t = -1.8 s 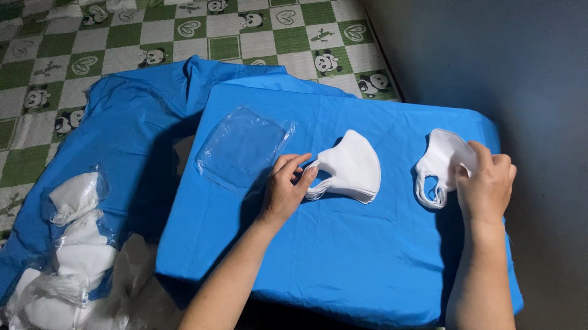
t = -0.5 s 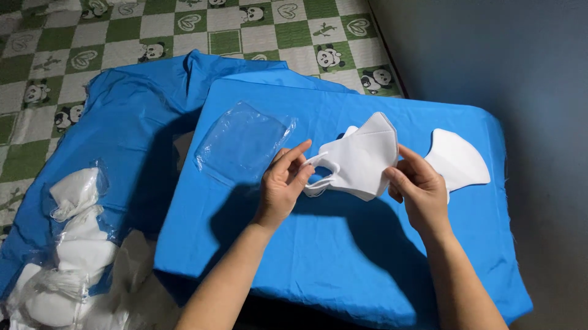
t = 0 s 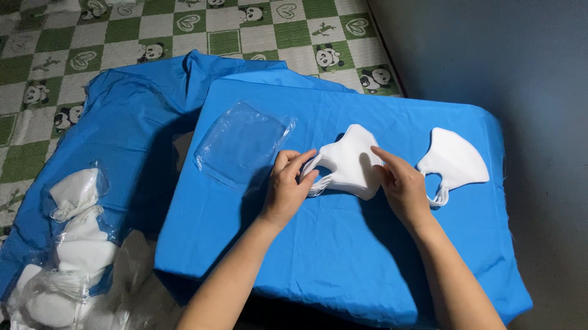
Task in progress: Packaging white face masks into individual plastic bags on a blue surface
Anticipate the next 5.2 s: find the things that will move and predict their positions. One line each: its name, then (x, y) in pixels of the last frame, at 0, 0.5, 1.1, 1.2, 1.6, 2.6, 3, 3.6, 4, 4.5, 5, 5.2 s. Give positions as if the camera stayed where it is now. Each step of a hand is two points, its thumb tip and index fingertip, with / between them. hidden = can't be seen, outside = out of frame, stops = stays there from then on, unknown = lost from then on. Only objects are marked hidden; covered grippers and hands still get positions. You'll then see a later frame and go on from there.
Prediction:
white face mask: (456, 159) (456, 159) (449, 156) (451, 155) (449, 156) (371, 156) (356, 154) (351, 160) stops
left hand: (316, 173)/(314, 149) (313, 173)/(313, 150) (314, 167)/(309, 149) (314, 168)/(309, 149) (315, 168)/(310, 150) (333, 187)/(325, 149) (310, 165)/(313, 149) (311, 173)/(314, 152) stops
right hand: (378, 168)/(374, 148) (384, 170)/(379, 151) (459, 164)/(488, 140) (458, 166)/(486, 140) (458, 166)/(474, 145) (401, 165)/(400, 155) (384, 162)/(390, 140) (376, 166)/(369, 160) (437, 158)/(442, 141) (459, 172)/(484, 152) (460, 174)/(478, 155) (464, 177)/(482, 167)

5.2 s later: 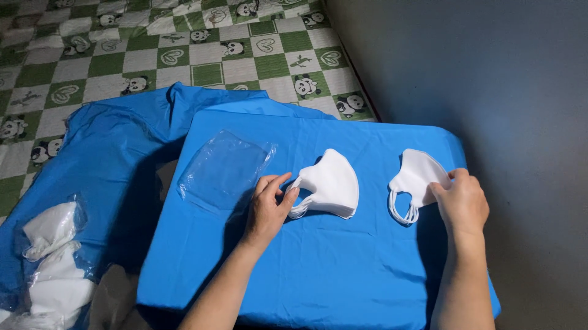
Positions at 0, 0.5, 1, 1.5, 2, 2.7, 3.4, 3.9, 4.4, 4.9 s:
white face mask: (421, 176) (397, 166) (335, 171) (329, 176) (330, 177) (332, 177) (332, 177) (332, 177) hidden hidden
white face mask: hidden hidden (423, 178) (423, 178) (423, 178) (417, 176) (418, 175) (401, 172) (340, 180) (330, 176)
left hand: (295, 190)/(290, 173) (301, 197)/(296, 166) (294, 188)/(291, 167) (297, 192)/(296, 173) (293, 193)/(298, 174) (295, 190)/(291, 174) (295, 189)/(291, 173) (297, 189)/(294, 170) (305, 194)/(301, 169) (292, 185)/(293, 171)
right hand: (434, 191)/(450, 180) (425, 179)/(426, 172) (365, 185)/(370, 160) (355, 187)/(349, 172) (356, 191)/(347, 181) (428, 182)/(448, 161) (429, 184)/(440, 168) (428, 177)/(429, 174) (368, 187)/(368, 173) (357, 180)/(355, 169)

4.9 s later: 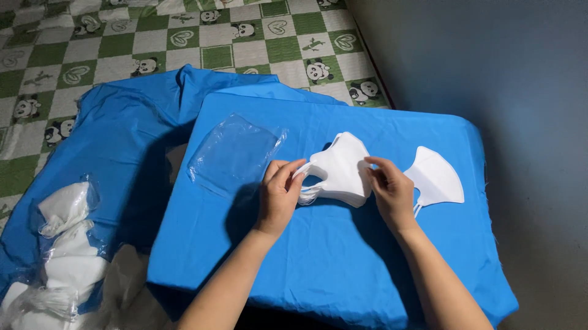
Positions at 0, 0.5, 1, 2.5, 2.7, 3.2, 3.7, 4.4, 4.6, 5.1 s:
white face mask: (435, 176) (435, 176) (435, 176) (348, 160) (345, 163) (341, 168) hidden hidden hidden hidden
stack of white face masks: (342, 175) (342, 175) (342, 175) (342, 175) (342, 175) (341, 173) (343, 173) (345, 174) (351, 174) (340, 190)
left hand: (302, 173)/(303, 159) (302, 181)/(305, 162) (308, 178)/(302, 159) (302, 174)/(299, 150) (304, 174)/(301, 153) (319, 181)/(301, 154) (354, 162)/(325, 149) (343, 172)/(328, 154) (348, 176)/(338, 151) (334, 205)/(331, 156)
right hand: (369, 170)/(367, 160) (365, 171)/(362, 167) (422, 170)/(425, 152) (372, 164)/(382, 140) (370, 166)/(377, 143) (357, 172)/(375, 148) (356, 174)/(373, 151) (356, 177)/(375, 151) (359, 183)/(380, 145) (344, 208)/(345, 182)

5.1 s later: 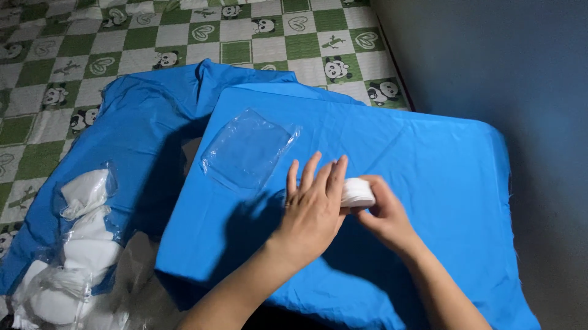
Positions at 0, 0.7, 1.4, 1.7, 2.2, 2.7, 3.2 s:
stack of white face masks: (351, 192) (340, 192) (344, 191) (342, 192) (348, 205) (344, 207) (332, 223)
clear plastic bag: (248, 150) (248, 150) (248, 150) (248, 150) (248, 150) (248, 150) (296, 148)
left hand: (344, 207)/(343, 157) (340, 209)/(339, 175) (346, 202)/(340, 176) (344, 207)/(335, 178) (311, 230)/(312, 199) (219, 166)/(229, 138) (284, 162)/(286, 160)
right hand: (355, 211)/(356, 184) (350, 215)/(352, 166) (351, 217)/(359, 163) (347, 214)/(358, 161) (365, 196)/(368, 163) (354, 199)/(358, 171) (346, 213)/(345, 178)

